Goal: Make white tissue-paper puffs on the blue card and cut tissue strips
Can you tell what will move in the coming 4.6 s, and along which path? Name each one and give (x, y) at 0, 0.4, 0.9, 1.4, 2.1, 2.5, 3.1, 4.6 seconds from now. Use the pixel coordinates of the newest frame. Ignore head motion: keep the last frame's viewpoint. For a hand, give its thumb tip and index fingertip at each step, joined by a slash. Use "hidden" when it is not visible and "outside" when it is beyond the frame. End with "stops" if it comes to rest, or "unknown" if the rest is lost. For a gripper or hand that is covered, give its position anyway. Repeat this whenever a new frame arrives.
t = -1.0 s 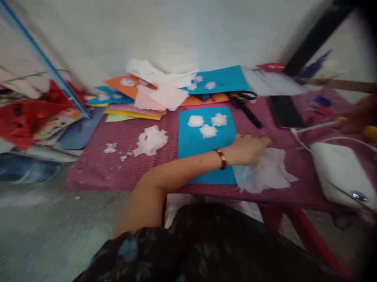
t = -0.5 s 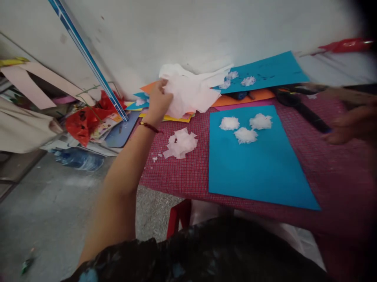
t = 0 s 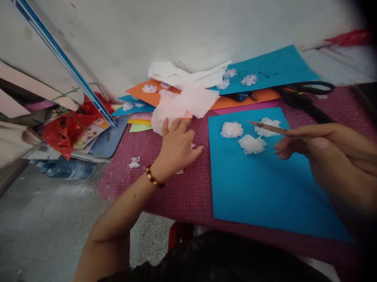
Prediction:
flat wooden stick: (309, 141) (313, 149) (313, 126) (260, 110) (246, 116) (243, 119) (260, 106) (289, 113)
small white tissue square: hidden (188, 133) (228, 138) (227, 142) stops
left hand: (201, 147)/(194, 145) (186, 128)/(183, 132) (229, 136)/(229, 141) (222, 143)/(223, 146) (223, 144)/(223, 148) (220, 146)/(221, 150) (214, 142)/(221, 136) (217, 141)/(217, 133)
right hand: (306, 139)/(287, 138) (299, 146)/(280, 145) (285, 127)/(277, 125) (246, 108)/(245, 120) (233, 117)/(239, 126) (234, 118)/(237, 126) (251, 105)/(253, 115) (271, 112)/(270, 123)

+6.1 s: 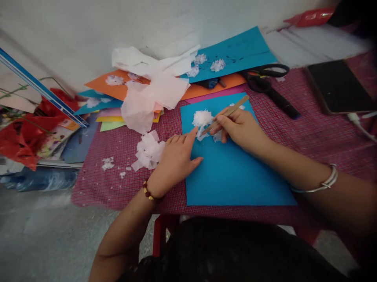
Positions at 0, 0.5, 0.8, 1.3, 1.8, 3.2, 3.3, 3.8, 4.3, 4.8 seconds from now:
flat wooden stick: (226, 114) (224, 115) (227, 114) (234, 108) (231, 111) (232, 110) (231, 111) (230, 111) (234, 109) (235, 107)
left hand: (199, 156)/(199, 129) (189, 141)/(197, 126) (202, 131)/(200, 136) (197, 132)/(197, 136) (199, 136)/(200, 140) (197, 133)/(196, 136) (196, 133)/(197, 135) (201, 131)/(199, 135) (196, 130)/(200, 128) (199, 133)/(199, 136)
right hand: (214, 117)/(216, 123) (217, 113)/(215, 123) (217, 113)/(217, 122) (226, 103)/(225, 112) (222, 107)/(222, 115) (229, 106)/(225, 112) (227, 108)/(224, 114) (226, 109)/(224, 115) (229, 104)/(227, 112) (231, 101)/(230, 109)

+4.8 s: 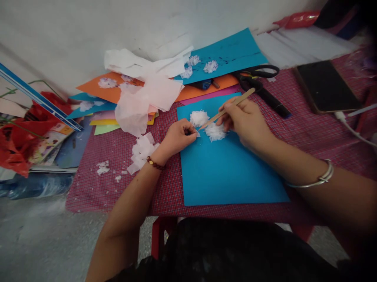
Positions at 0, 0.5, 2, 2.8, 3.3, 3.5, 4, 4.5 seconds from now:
flat wooden stick: (227, 109) (225, 112) (232, 106) (245, 109) (225, 116) (221, 117) (226, 112) (243, 103)
small white tissue square: hidden hidden (144, 135) (194, 137) (186, 130) (185, 130) (202, 134) (193, 133)
left hand: (194, 135)/(194, 138) (191, 132)/(192, 134) (143, 132)/(142, 135) (193, 135)/(195, 129) (187, 130)/(187, 128) (185, 130)/(184, 127) (203, 132)/(200, 131) (190, 127)/(192, 124)
right hand: (223, 103)/(222, 110) (221, 110)/(219, 116) (228, 105)/(226, 109) (236, 106)/(234, 114) (220, 115)/(218, 119) (219, 115)/(216, 118) (221, 111)/(219, 114) (236, 99)/(234, 105)

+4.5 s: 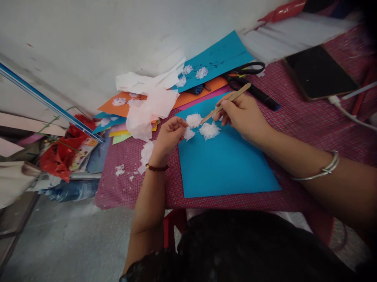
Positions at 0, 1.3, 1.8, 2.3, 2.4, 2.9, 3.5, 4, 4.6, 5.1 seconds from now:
flat wooden stick: (226, 103) (214, 118) (214, 117) (211, 119) (211, 120) (212, 119) (211, 122) (211, 121) (217, 118) (212, 119)
small white tissue square: (188, 134) (198, 135) (196, 136) (190, 136) stops
left hand: (185, 129)/(186, 127) (193, 134)/(195, 129) (195, 131)/(195, 130) (183, 130)/(186, 129) (182, 133)/(185, 132) (181, 135)/(186, 134) (157, 137)/(159, 137) (166, 146)/(167, 147) (154, 147)/(155, 147) (161, 146)/(163, 147)
right hand: (219, 100)/(218, 106) (211, 117)/(209, 122) (210, 117)/(209, 121) (206, 118)/(207, 123) (205, 118)/(207, 123) (209, 117)/(207, 122) (207, 120)/(207, 125) (207, 122)/(205, 126) (210, 117)/(211, 122) (208, 117)/(208, 122)

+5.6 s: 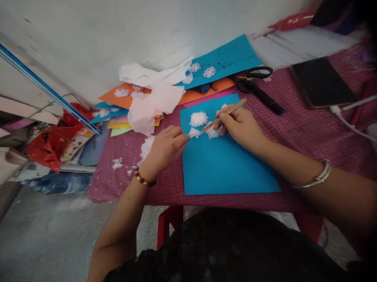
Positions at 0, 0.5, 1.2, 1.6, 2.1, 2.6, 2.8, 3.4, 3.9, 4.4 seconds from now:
flat wooden stick: (223, 117) (222, 117) (222, 117) (221, 116) (230, 111) (228, 111) (229, 112) (212, 123) (212, 121) (214, 119)
small white tissue square: hidden hidden hidden hidden hidden hidden (148, 134) (182, 130) (189, 136) (193, 135)
left hand: (188, 142)/(188, 143) (197, 136)/(193, 140) (192, 133)/(191, 136) (185, 129)/(188, 132) (140, 146)/(135, 153) (147, 141)/(141, 144) (144, 135)/(139, 139) (178, 130)/(178, 131) (186, 137)/(186, 136) (190, 137)/(191, 135)
right hand: (218, 113)/(218, 118) (217, 113)/(218, 118) (216, 115)/(217, 120) (217, 116)/(215, 119) (225, 111)/(221, 114) (224, 112)/(219, 117) (223, 112)/(219, 115) (207, 124)/(206, 129) (208, 121)/(206, 124) (209, 118)/(209, 122)

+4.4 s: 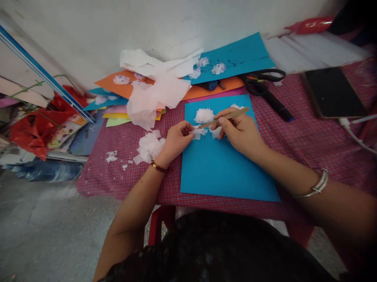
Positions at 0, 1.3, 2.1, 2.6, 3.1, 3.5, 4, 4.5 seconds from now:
flat wooden stick: (221, 119) (216, 131) (239, 113) (229, 126) (227, 126) (226, 125) (236, 118) (225, 130)
small white tissue square: hidden hidden hidden hidden (156, 129) (190, 125) (202, 136) (203, 132)
left hand: (192, 136)/(193, 133) (185, 131)/(188, 128) (193, 134)/(196, 132) (129, 117)/(124, 129) (156, 127)/(151, 130) (189, 121)/(187, 121) (203, 132)/(200, 134) (203, 127)/(200, 130)
right hand: (217, 117)/(215, 121) (213, 134)/(207, 135) (230, 112)/(225, 118) (221, 124)/(217, 130) (221, 126)/(218, 132) (219, 125)/(215, 128) (227, 117)/(224, 121) (217, 131)/(212, 134)

